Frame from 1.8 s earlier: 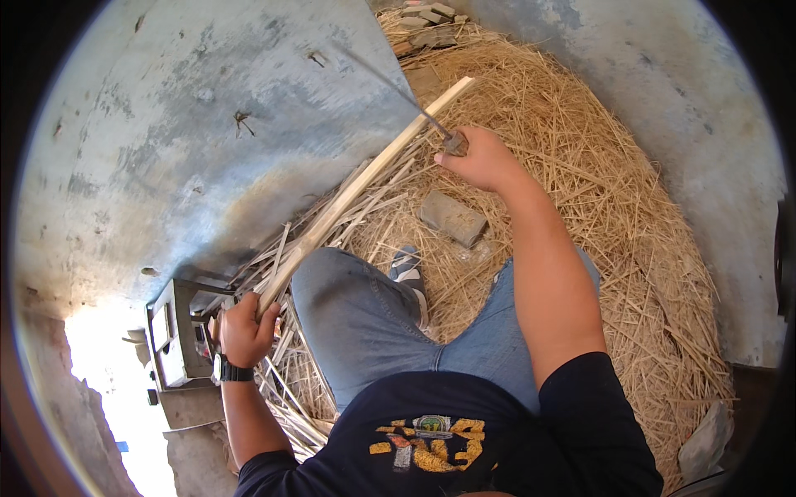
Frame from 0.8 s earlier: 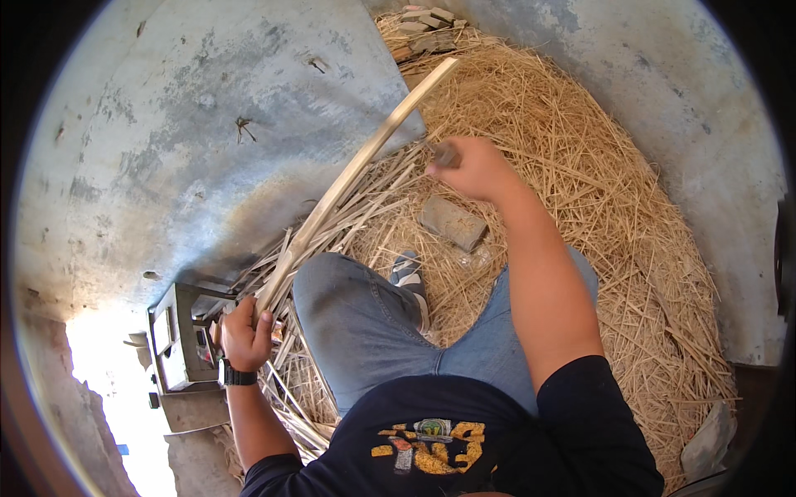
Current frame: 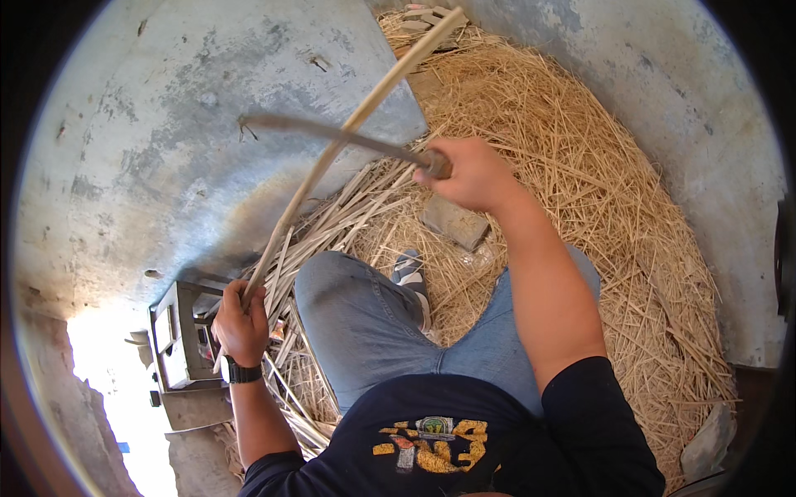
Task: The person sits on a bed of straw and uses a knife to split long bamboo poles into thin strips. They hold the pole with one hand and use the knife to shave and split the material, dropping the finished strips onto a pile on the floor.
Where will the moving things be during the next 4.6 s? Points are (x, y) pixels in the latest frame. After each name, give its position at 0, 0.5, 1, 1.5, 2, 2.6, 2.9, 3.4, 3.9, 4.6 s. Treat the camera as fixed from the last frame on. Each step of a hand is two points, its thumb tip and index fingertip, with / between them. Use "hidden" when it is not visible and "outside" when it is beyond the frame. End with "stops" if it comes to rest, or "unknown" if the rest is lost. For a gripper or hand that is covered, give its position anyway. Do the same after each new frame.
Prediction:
long knife with wooden handle: (348, 138) (338, 149) (342, 142) (356, 131) (381, 98) (381, 87) (319, 223) (319, 230) (319, 230) (329, 188)
long pale bamboo strip: (318, 170) (317, 165) (334, 171) (350, 176) (352, 179) (336, 162) (350, 171) stops
left hand: (258, 290)/(247, 288) (256, 286)/(251, 280) (263, 290)/(252, 284) (280, 291)/(282, 299) (287, 294)/(293, 308) (269, 296)/(273, 314) (279, 294)/(286, 313) (284, 290)/(292, 310) (281, 293)/(288, 314) (277, 296)/(280, 313)
right hand: (421, 179)/(428, 162) (414, 180)/(426, 164) (416, 183)/(423, 170) (421, 183)/(423, 167) (422, 166)/(433, 156) (426, 154)/(442, 151) (408, 206)/(409, 194) (408, 204)/(407, 195) (397, 209)/(407, 198) (413, 191)/(422, 180)

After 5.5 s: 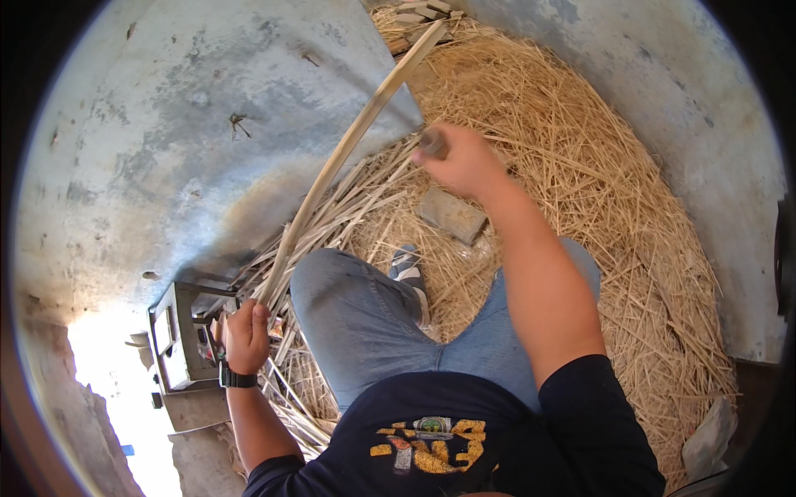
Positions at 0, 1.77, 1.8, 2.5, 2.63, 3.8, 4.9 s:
long knife with wooden handle: (386, 102) (318, 183) (312, 209) (312, 263) (342, 157) (519, 75) (545, 29)
long pale bamboo strip: (331, 168) (340, 180) (339, 180) (343, 188) (317, 179) (296, 428) hidden
left hand: (260, 303)/(264, 318) (282, 288)/(295, 318) (284, 286)/(297, 316) (289, 286)/(300, 313) (274, 288)/(289, 314) (318, 460)/(332, 463) (340, 400)/(340, 406)
right hand: (415, 158)/(424, 149) (396, 205)/(406, 192) (394, 214)/(403, 199) (392, 232)/(390, 220) (412, 186)/(417, 177) (483, 97)/(495, 108) (504, 60)/(527, 72)

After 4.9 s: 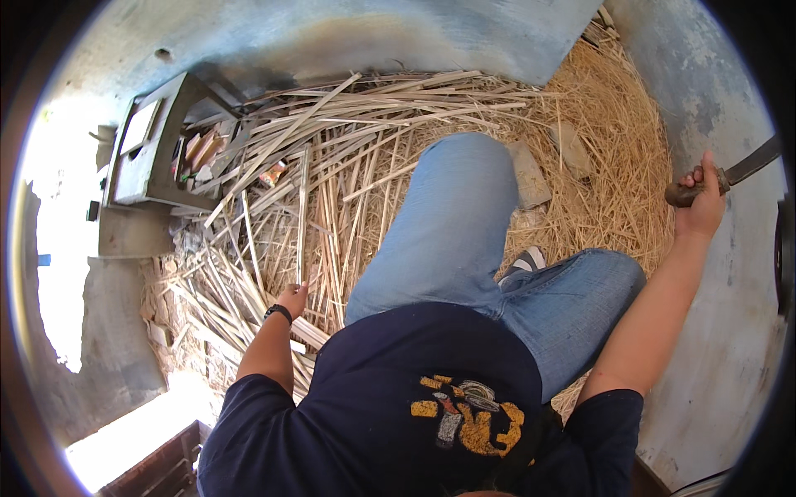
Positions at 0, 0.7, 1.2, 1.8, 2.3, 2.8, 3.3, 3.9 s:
long knife with wooden handle: (736, 173) (676, 223) (682, 228) (680, 224) (679, 217) stops
bamboo strip with dark olive patches: (302, 230) (302, 230) (303, 227) (309, 232) (288, 231) (259, 202) (300, 199) (251, 233)
left hand: (306, 283)/(298, 288) (321, 249)/(302, 251) (315, 247)/(297, 252) (327, 258)/(313, 261) (294, 250)/(288, 253) (257, 208)/(253, 211) (276, 218)/(274, 215) (253, 261)/(254, 260)
right hand: (705, 153)/(705, 170) (668, 209)/(665, 220) (673, 211)/(670, 220) (670, 207)/(667, 215) stops

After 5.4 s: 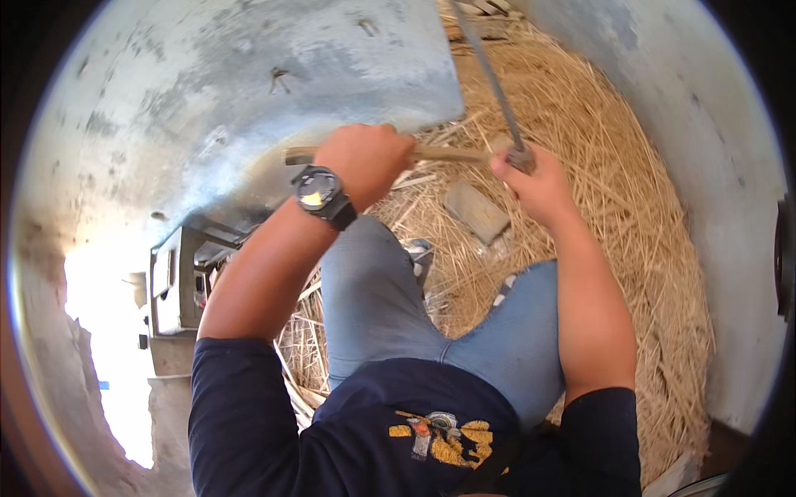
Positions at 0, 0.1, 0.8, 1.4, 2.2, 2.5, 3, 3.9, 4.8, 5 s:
long knife with wooden handle: (494, 84) (504, 92) (522, 103) (470, 105) (485, 99) (494, 104) (535, 119) (468, 86) (456, 99) (453, 99)
bamboo strip with dark olive patches: (435, 154) (447, 155) (441, 153) (423, 157) (385, 114) (405, 109) (445, 135) stops
left hand: (410, 166)/(398, 158) (412, 162)/(400, 154) (371, 167)/(364, 151) (344, 130)/(335, 85) (278, 86)/(281, 78) (316, 60)/(317, 60) (432, 88)/(418, 85) (454, 125)/(443, 115) (453, 127)/(443, 118) (449, 124)/(437, 105)
right hand: (498, 164)/(509, 166) (498, 166)/(511, 163) (523, 167)/(532, 158) (502, 191)/(515, 163) (498, 188)/(505, 172) (506, 180)/(518, 164) (534, 175)/(549, 169) (480, 145)/(490, 133) (474, 161)/(488, 148) (468, 162)/(485, 147)

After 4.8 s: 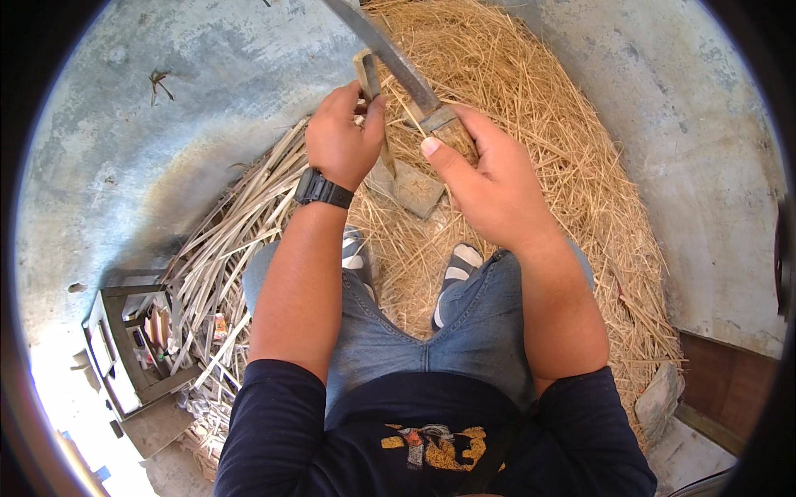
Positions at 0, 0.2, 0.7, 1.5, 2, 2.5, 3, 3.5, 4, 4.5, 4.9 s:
long knife with wooden handle: (396, 65) (392, 66) (401, 57) (394, 74) (426, 61) (421, 62) (394, 75) (440, 59) (421, 64) (411, 70) (390, 85)
left hand: (381, 100)/(366, 90) (378, 97)/(360, 75) (364, 92)/(354, 54) (356, 94)/(359, 53) (353, 94)/(356, 52) (346, 93)/(350, 51) (349, 93)/(354, 51) (349, 89)/(355, 52) (341, 93)/(349, 52) (344, 93)/(352, 52) (339, 91)/(345, 50)
right hand: (432, 146)/(440, 122) (426, 148)/(437, 122) (429, 147)/(439, 116) (421, 154)/(435, 130) (428, 137)/(430, 120) (424, 142)/(433, 116) (411, 156)/(425, 129) (432, 136)/(434, 118) (418, 146)/(429, 122) (415, 153)/(429, 121) (410, 159)/(424, 136)

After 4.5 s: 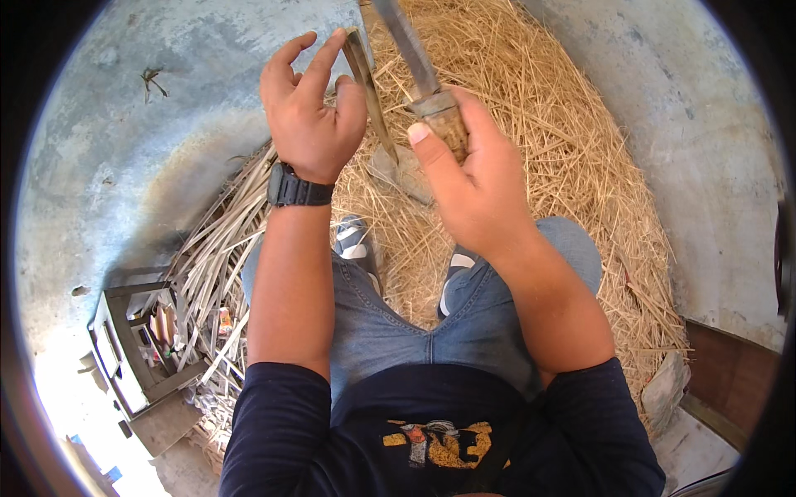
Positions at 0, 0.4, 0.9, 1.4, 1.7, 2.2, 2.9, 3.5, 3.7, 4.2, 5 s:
long knife with wooden handle: (410, 50) (389, 67) (384, 59) (383, 58) (428, 42) (384, 89) (381, 106) (373, 124) (347, 80) (360, 111) (353, 126)
bamboo strip with dark olive patches: (372, 99) (370, 100) (370, 99) (370, 100) (372, 100) (362, 96) (362, 104) (344, 103) (339, 104) (338, 102) (323, 121)
left hand: (341, 77)/(348, 34) (336, 76)/(341, 33) (336, 77)/(342, 33) (337, 77)/(342, 34) (339, 76)/(345, 32) (332, 65)/(332, 36) (320, 56)/(311, 44) (295, 54)/(279, 50) (294, 56)/(279, 51) (288, 57)/(273, 53) (251, 65)/(252, 60)
right hand: (417, 136)/(431, 103) (412, 143)/(427, 120) (408, 145)/(424, 113) (409, 146)/(426, 117) (418, 131)/(435, 96) (413, 151)/(428, 129) (408, 155)/(426, 133) (387, 172)/(402, 161) (373, 157)/(386, 136) (374, 169)/(389, 150) (370, 174)/(384, 163)

